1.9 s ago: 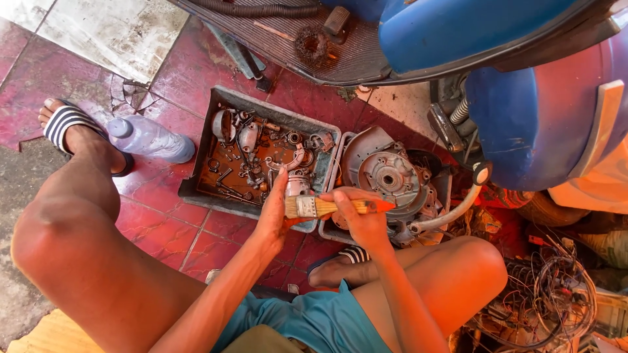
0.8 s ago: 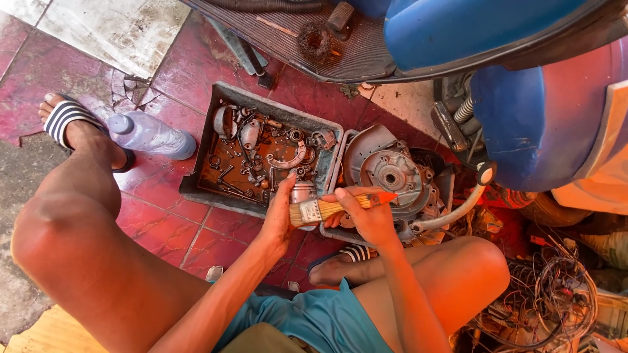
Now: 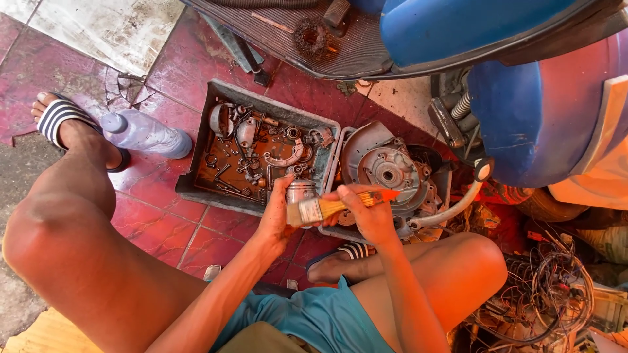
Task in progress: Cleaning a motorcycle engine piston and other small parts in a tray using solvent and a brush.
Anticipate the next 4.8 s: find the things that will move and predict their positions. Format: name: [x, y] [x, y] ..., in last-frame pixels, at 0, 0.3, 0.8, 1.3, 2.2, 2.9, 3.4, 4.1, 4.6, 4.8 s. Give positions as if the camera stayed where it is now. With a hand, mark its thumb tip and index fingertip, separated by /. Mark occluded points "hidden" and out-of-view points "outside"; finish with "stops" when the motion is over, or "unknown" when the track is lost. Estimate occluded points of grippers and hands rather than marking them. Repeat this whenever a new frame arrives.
silver metal piston: [301, 200] [301, 202] [301, 206] [295, 200] [288, 195] [295, 210] [305, 205] [302, 199] stops
paintbrush with yellow, orange-tipped handle: [341, 204] [348, 202] [356, 200] [362, 198] [363, 195] [365, 209] [375, 222] [368, 196] stops
left hand: [289, 172]/[307, 185] [290, 171]/[309, 186] [291, 175]/[312, 190] [284, 172]/[304, 185] [270, 164]/[302, 174] [284, 175]/[309, 187] [306, 170]/[314, 186] [291, 163]/[309, 170] [280, 166]/[311, 171] [302, 175]/[311, 168]
right hand: [338, 190]/[326, 198] [346, 186]/[333, 195] [359, 184]/[348, 191] [364, 181]/[351, 185] [371, 181]/[354, 184] [370, 198]/[352, 194] [374, 210]/[363, 196] [371, 187]/[350, 197] [366, 181]/[347, 165] [344, 192]/[345, 178]

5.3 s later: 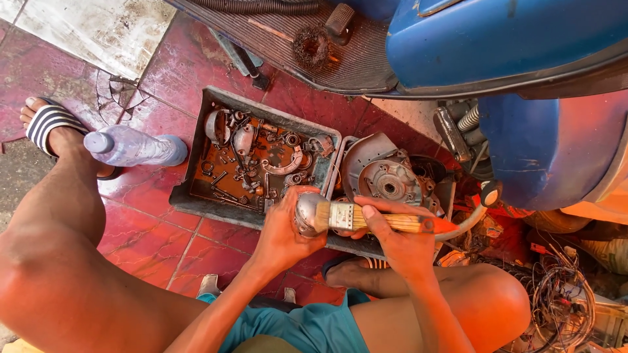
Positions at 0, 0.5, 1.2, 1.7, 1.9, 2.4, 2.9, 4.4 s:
silver metal piston: [308, 215] [315, 225] [311, 234] [310, 227] [306, 229] [310, 228] [307, 229] [293, 211]
paintbrush with yellow, orange-tipped handle: [383, 221] [379, 223] [371, 251] [351, 272] [350, 267] [360, 266] [361, 256] [384, 232]
left hand: [325, 235]/[320, 191] [319, 244]/[319, 203] [306, 249]/[324, 217] [308, 241]/[322, 212] [313, 233]/[320, 210] [306, 242]/[322, 212] [314, 242]/[321, 209] [325, 241]/[313, 197]
right hand: [360, 212]/[356, 203] [363, 210]/[361, 201] [348, 247]/[343, 232] [327, 267]/[315, 252] [331, 254]/[321, 237] [331, 262]/[320, 247] [339, 245]/[328, 232] [366, 218]/[358, 209]

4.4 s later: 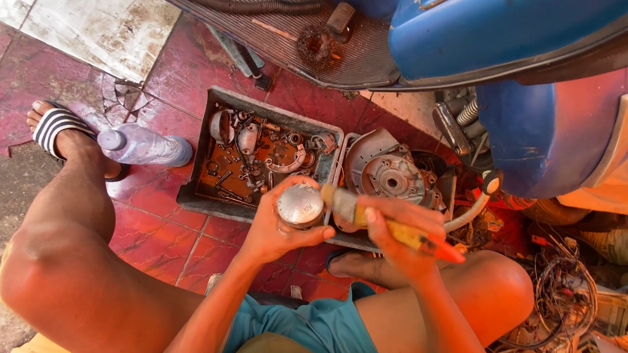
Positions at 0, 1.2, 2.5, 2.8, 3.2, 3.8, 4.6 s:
silver metal piston: [299, 207] [300, 215] [305, 218] [304, 217] [301, 216] [300, 218] [306, 220]
paintbrush with yellow, orange-tipped handle: [391, 226] [367, 225] [358, 232] [358, 231] [362, 234] [356, 228] [362, 211]
left hand: [331, 236]/[320, 193] [272, 179]/[299, 191] [289, 184]/[305, 195] [287, 181]/[308, 194] [280, 179]/[306, 187] [288, 184]/[297, 185] [289, 181]/[287, 189]
right hand: [373, 212]/[365, 203] [348, 209]/[340, 203] [336, 224]/[326, 210] [336, 222]/[327, 210] [337, 222]/[326, 214] [334, 214]/[328, 207] [342, 200]/[339, 194]

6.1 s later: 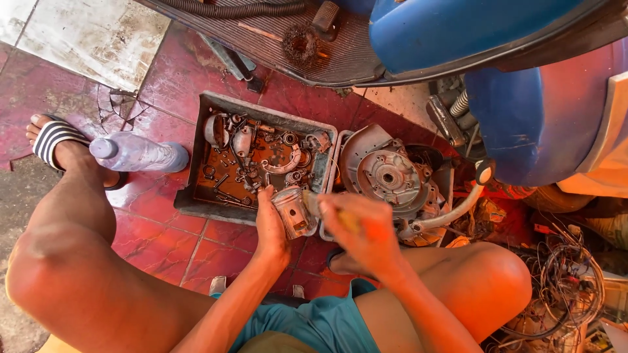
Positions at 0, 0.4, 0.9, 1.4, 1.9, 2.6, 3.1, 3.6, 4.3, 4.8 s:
silver metal piston: [294, 212] [289, 213] [285, 207] [294, 210] [287, 216] [295, 215] [297, 217] [291, 217] [280, 211] [282, 214]
paintbrush with yellow, orange-tipped handle: [343, 217] [349, 215] [349, 219] [352, 208] [352, 206] [346, 211] [336, 209] [350, 205] [362, 206] [364, 212]
left hand: [268, 187]/[282, 189] [263, 188]/[294, 193] [257, 183]/[280, 189] [269, 188]/[291, 193] [268, 184]/[293, 191] [277, 181]/[300, 194] [281, 179]/[296, 185] [277, 183]/[301, 190] [265, 179]/[298, 182] [268, 183]/[303, 186]
right hand: [324, 208]/[318, 203] [329, 198]/[326, 196] [329, 204]/[323, 200] [331, 194]/[326, 189] [332, 197]/[329, 195] [329, 195]/[319, 203] [318, 193]/[307, 198] [334, 187]/[324, 193] [346, 188]/[336, 194] [345, 194]/[334, 197]

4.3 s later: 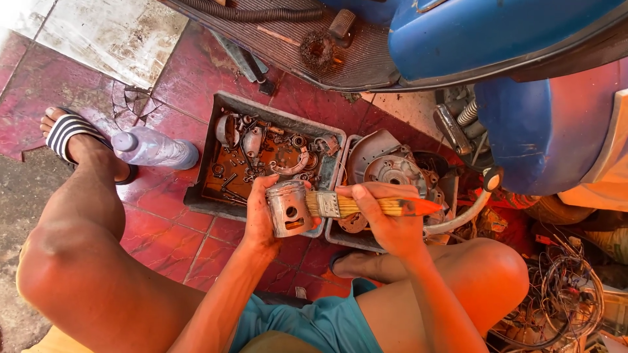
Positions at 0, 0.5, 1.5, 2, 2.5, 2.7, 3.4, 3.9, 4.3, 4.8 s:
silver metal piston: [289, 208] [291, 212] [301, 218] [300, 215] [300, 215] [290, 209] [298, 211] [301, 219] [299, 216] [299, 211]
paintbrush with yellow, orange-tipped handle: [372, 205] [374, 211] [375, 217] [373, 224] [376, 216] [374, 218] [374, 212] [372, 214] [372, 215] [364, 210]
left hand: [276, 176]/[308, 180] [279, 180]/[312, 185] [282, 189]/[318, 194] [284, 187]/[314, 191] [279, 186]/[312, 190] [276, 175]/[311, 183] [280, 175]/[308, 187] [294, 183]/[314, 195] [285, 185]/[304, 191] [276, 177]/[298, 193]
right hand: [357, 187]/[347, 193] [355, 193]/[345, 196] [354, 198]/[345, 200] [350, 205]/[342, 210] [356, 197]/[344, 199] [351, 200]/[344, 208] [348, 199]/[341, 203] [351, 197]/[343, 200] [348, 197]/[342, 208] [345, 192]/[338, 194]

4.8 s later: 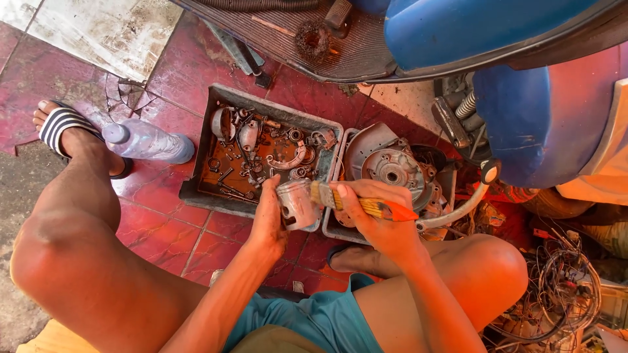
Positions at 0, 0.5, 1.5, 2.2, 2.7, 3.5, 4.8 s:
silver metal piston: [297, 204] [299, 214] [297, 215] [298, 206] [302, 215] [304, 218] [300, 211]
paintbrush with yellow, orange-tipped handle: [363, 203] [360, 214] [365, 212] [362, 216] [362, 226] [364, 227] [366, 213]
left hand: [274, 170]/[296, 186] [288, 184]/[307, 189] [280, 178]/[303, 187] [279, 169]/[300, 183] [287, 177]/[313, 192] [287, 180]/[314, 197] [290, 177]/[309, 187]
right hand: [344, 185]/[337, 187] [337, 200]/[334, 214] [344, 199]/[338, 203] [337, 202]/[332, 199] [339, 209]/[334, 221] [339, 213]/[332, 219] [342, 200]/[335, 202]

